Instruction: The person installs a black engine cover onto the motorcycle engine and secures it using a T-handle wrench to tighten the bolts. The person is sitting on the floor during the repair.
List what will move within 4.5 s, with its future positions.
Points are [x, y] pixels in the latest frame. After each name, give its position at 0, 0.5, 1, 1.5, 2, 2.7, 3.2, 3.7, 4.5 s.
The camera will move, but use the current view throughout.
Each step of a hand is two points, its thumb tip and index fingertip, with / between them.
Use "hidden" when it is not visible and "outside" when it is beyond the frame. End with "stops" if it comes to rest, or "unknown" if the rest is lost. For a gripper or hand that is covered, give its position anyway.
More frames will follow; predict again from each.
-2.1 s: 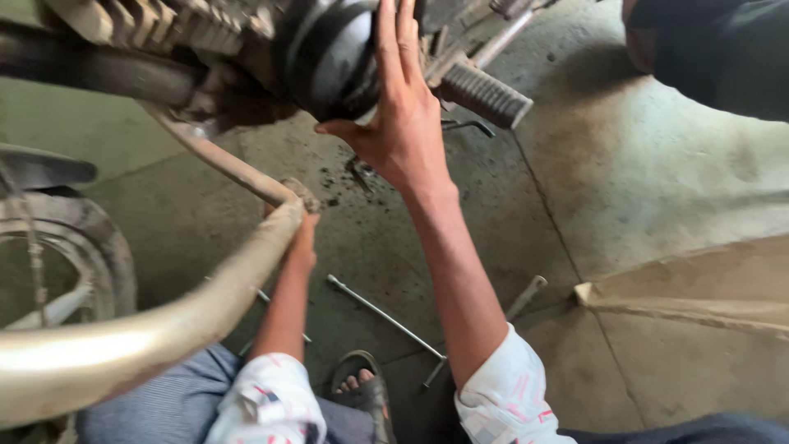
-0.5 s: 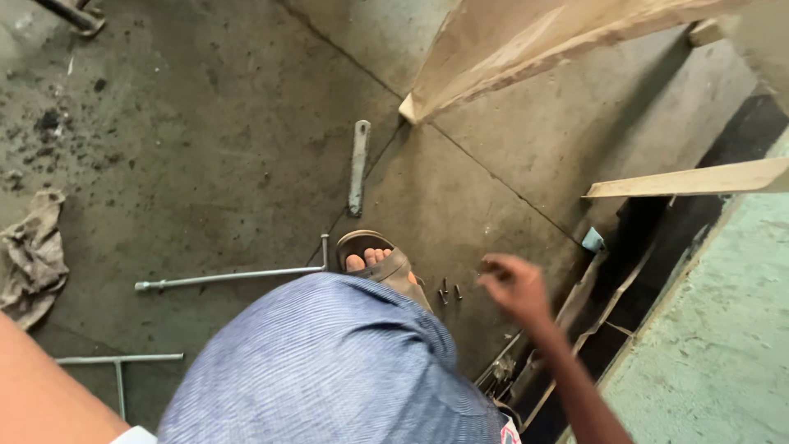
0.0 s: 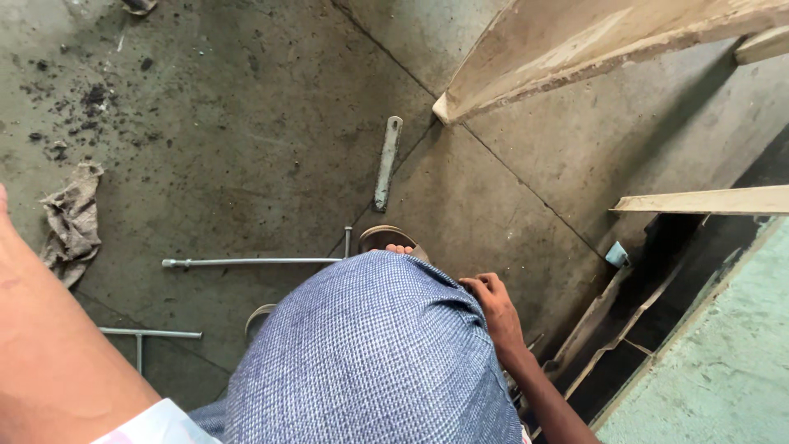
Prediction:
right hand: [466, 303]/[462, 278] [459, 275]/[454, 255] unknown

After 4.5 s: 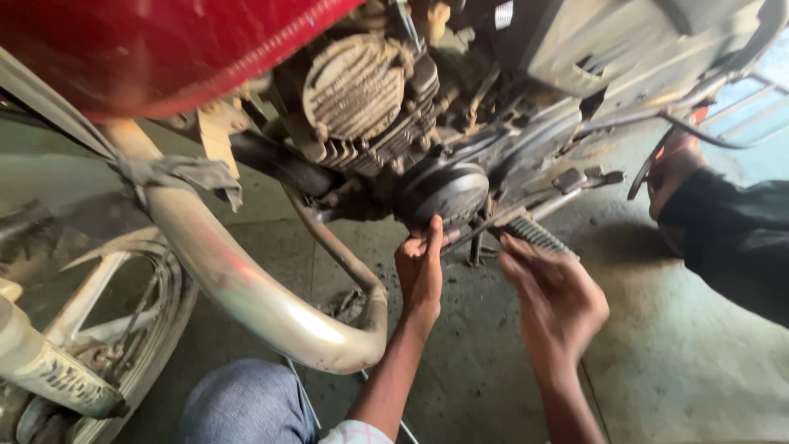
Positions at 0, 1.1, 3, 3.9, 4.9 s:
black round engine cover: [444, 194] [436, 182] hidden [487, 227] [493, 236]
left hand: [435, 219]/[447, 231] [439, 211]/[451, 215] [447, 231]/[448, 228] [482, 240]/[464, 226] [500, 256]/[457, 228]
right hand: [513, 263]/[526, 253] [451, 151]/[464, 139] outside [466, 250]/[465, 236] [453, 252]/[461, 237]

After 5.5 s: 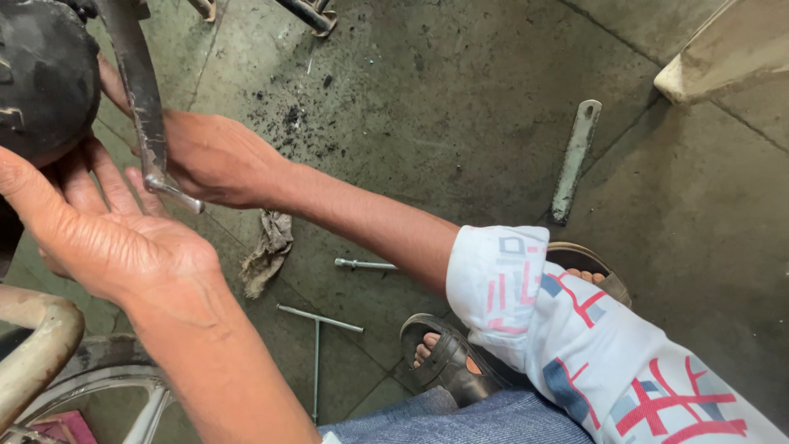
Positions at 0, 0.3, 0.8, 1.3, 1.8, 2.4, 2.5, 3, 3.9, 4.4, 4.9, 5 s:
black round engine cover: [43, 80] [43, 73] [49, 79] [32, 79] outside outside outside outside outside stops
silver T-handle wrench: [317, 380] [317, 380] [317, 380] [317, 380] [317, 380] [317, 380] [317, 380] [317, 380] [317, 380] [216, 439] outside outside
left hand: [4, 180]/[27, 128] [12, 177]/[27, 129] [17, 171]/[31, 140] outside/[24, 142] outside/[21, 141] outside/[1, 135] outside outside [280, 274]/[269, 272] [322, 309]/[309, 303] [273, 375]/[261, 363] [243, 397]/[222, 390]
right hand: [149, 155]/[126, 86] [163, 143]/[140, 100] [115, 56]/[109, 36] [102, 48]/[111, 23] [102, 57]/[95, 36] [80, 41]/[76, 21] [77, 39]/[75, 21] [87, 65]/[81, 49] [444, 232]/[432, 220] [414, 245]/[372, 226] [215, 378]/[272, 337] [213, 378]/[286, 351]

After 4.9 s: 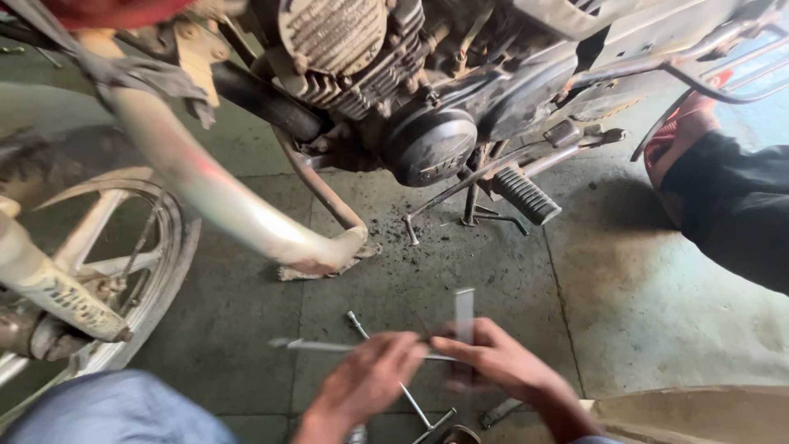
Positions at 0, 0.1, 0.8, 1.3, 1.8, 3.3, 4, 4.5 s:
silver T-handle wrench: [367, 350] [402, 345] [527, 279] [530, 240] [518, 242] [527, 240] [480, 179] [502, 227]
left hand: [409, 358]/[416, 347] [438, 355]/[448, 344] [496, 183]/[513, 177] [486, 145]/[502, 160] [482, 143]/[496, 156] [493, 160]/[524, 174] [468, 185]/[484, 208] [485, 223]/[502, 249]
right hand: [442, 337]/[440, 345] [466, 340]/[465, 358] [575, 386]/[575, 327] [563, 321]/[558, 254] [543, 312]/[544, 254] [551, 275]/[552, 247] [583, 368]/[587, 319] [577, 415]/[571, 364]

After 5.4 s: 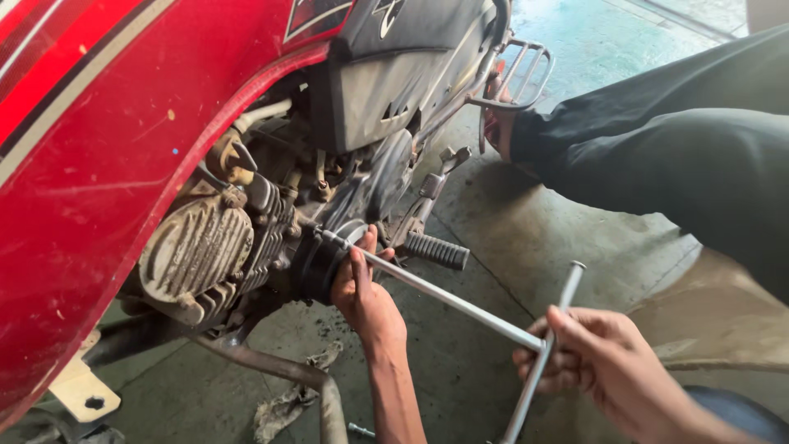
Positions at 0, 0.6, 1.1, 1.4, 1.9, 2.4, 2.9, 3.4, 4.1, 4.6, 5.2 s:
silver T-handle wrench: [432, 290] [441, 285] [429, 275] [426, 278] [417, 281] [416, 269] [425, 266] [429, 257] [403, 240] [397, 257] [377, 257]
left hand: [354, 250]/[368, 235] [356, 247]/[368, 239] [356, 243]/[364, 238] [343, 240]/[356, 236] [344, 242]/[354, 235] [338, 234]/[354, 228] [336, 228]/[353, 225] [331, 227]/[347, 217] [327, 236]/[347, 210] [303, 229]/[347, 216] [298, 224]/[344, 202]
right hand: [561, 326]/[536, 335] [550, 344]/[548, 306] [550, 341]/[542, 307] [549, 307]/[543, 320] [521, 338]/[522, 302] [538, 315]/[535, 302] [539, 291]/[539, 306] [527, 294]/[533, 314] [520, 255]/[509, 313] [510, 287]/[486, 320] [461, 277]/[439, 278]

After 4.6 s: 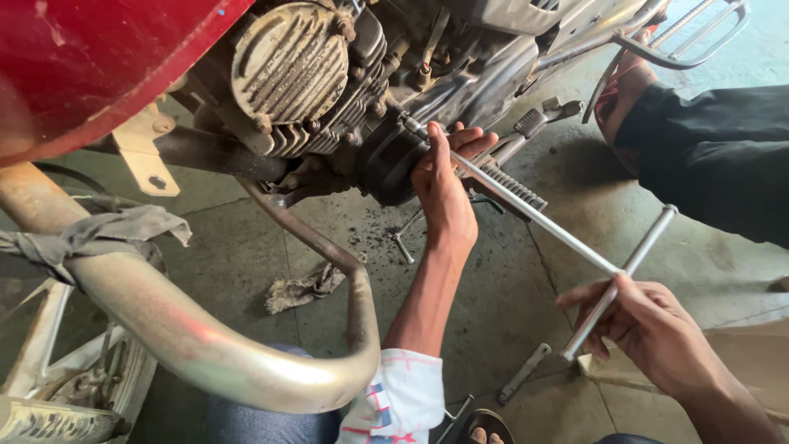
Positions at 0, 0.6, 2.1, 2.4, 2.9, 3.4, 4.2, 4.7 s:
silver T-handle wrench: [513, 199] [500, 186] [507, 198] [511, 201] [508, 198] [509, 198] [511, 202] [518, 198]
left hand: [433, 126]/[480, 136] [432, 118]/[484, 118] [430, 126]/[474, 121] [429, 123]/[475, 118] [428, 123]/[476, 120] [433, 121]/[480, 119] [430, 127]/[478, 121] [438, 121]/[488, 116]
right hand: [623, 284]/[572, 306] [594, 243]/[561, 235] [591, 289]/[617, 271] [595, 289]/[606, 270] [614, 278]/[600, 280] [590, 288]/[608, 271] [603, 294]/[628, 261] [635, 276]/[603, 300]

